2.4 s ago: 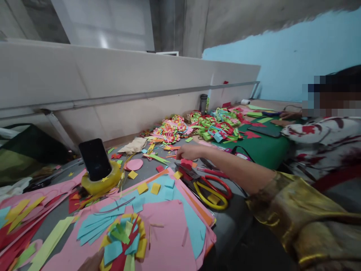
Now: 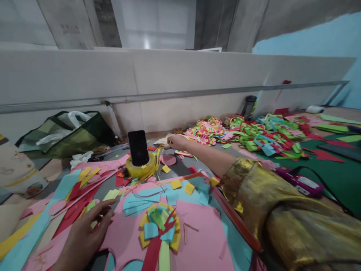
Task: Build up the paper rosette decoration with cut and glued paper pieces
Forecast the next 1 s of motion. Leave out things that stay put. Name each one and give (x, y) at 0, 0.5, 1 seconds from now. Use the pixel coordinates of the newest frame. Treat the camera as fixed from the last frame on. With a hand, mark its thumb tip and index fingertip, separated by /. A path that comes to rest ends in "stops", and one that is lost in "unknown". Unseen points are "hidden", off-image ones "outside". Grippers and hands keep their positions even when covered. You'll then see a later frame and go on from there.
left hand: (115, 212)/(115, 202) (109, 212)/(110, 203) outside/(145, 229)
right hand: (167, 146)/(168, 143) (163, 150)/(167, 152) (188, 177)/(186, 182)

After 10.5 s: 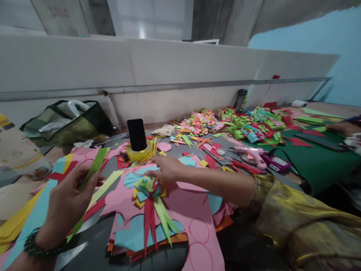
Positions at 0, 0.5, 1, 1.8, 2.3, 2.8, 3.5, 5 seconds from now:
multicolored paper rosette with ribbon tails: (148, 189) (136, 160) (130, 167) stops
long lime green paper strip: (93, 172) (75, 165) (116, 184) (166, 207) (169, 203) (164, 207) (147, 213) (146, 215)
left hand: (101, 175)/(97, 174) (88, 173)/(85, 171) unknown
right hand: (148, 178)/(150, 167) (141, 158)/(143, 152) (154, 188)/(140, 182) (198, 196)/(196, 202) (194, 194)/(194, 199) (193, 194)/(193, 197) (191, 195)/(189, 200) (191, 194)/(193, 195)

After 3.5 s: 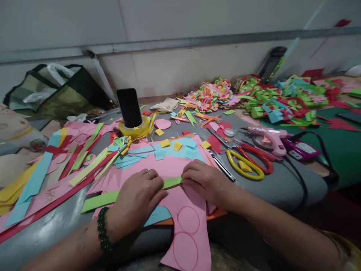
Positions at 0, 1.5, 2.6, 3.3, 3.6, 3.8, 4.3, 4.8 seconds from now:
left hand: (165, 188)/(162, 192) (172, 179)/(167, 186) (175, 184)/(179, 189) (176, 181)/(173, 187) (174, 177)/(171, 185) stops
right hand: (183, 179)/(182, 183) (184, 177)/(187, 179) (194, 179)/(188, 182) (187, 177)/(188, 181) (187, 177)/(190, 181) (189, 179)/(190, 180) (191, 178)/(190, 181) (192, 178)/(190, 179)

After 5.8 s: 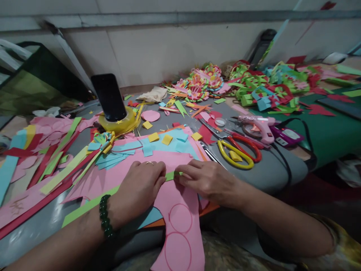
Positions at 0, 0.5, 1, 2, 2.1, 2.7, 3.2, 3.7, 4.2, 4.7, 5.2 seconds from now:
left hand: (163, 175)/(163, 180) (163, 181)/(168, 183) (156, 188)/(169, 185) (165, 176)/(163, 184) (165, 175)/(162, 183) (161, 176)/(161, 181) (161, 176)/(161, 181) (162, 176)/(162, 181) (158, 179)/(157, 185) (158, 182)/(156, 187) (161, 178)/(158, 186)
right hand: (183, 182)/(179, 180) (182, 181)/(177, 179) (188, 181)/(180, 180) (180, 172)/(174, 169) (179, 172)/(174, 167) (181, 170)/(172, 161) (188, 174)/(177, 180) (200, 167)/(193, 177) (179, 185)/(173, 185) (180, 185)/(172, 184) (185, 186)/(171, 183)

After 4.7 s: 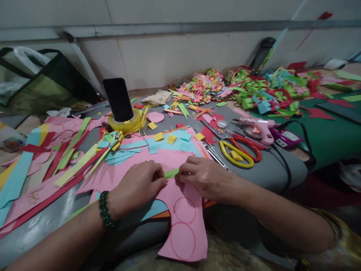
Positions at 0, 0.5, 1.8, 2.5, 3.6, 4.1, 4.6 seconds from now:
long lime green paper strip: (127, 191) (129, 189) (124, 192) (128, 188) (121, 185) (120, 186) (135, 183)
left hand: (164, 178)/(161, 183) (166, 175)/(164, 182) (164, 178)/(159, 184) (150, 179)/(145, 187) (151, 187)/(164, 183) (150, 189)/(164, 183) (148, 188)/(156, 187)

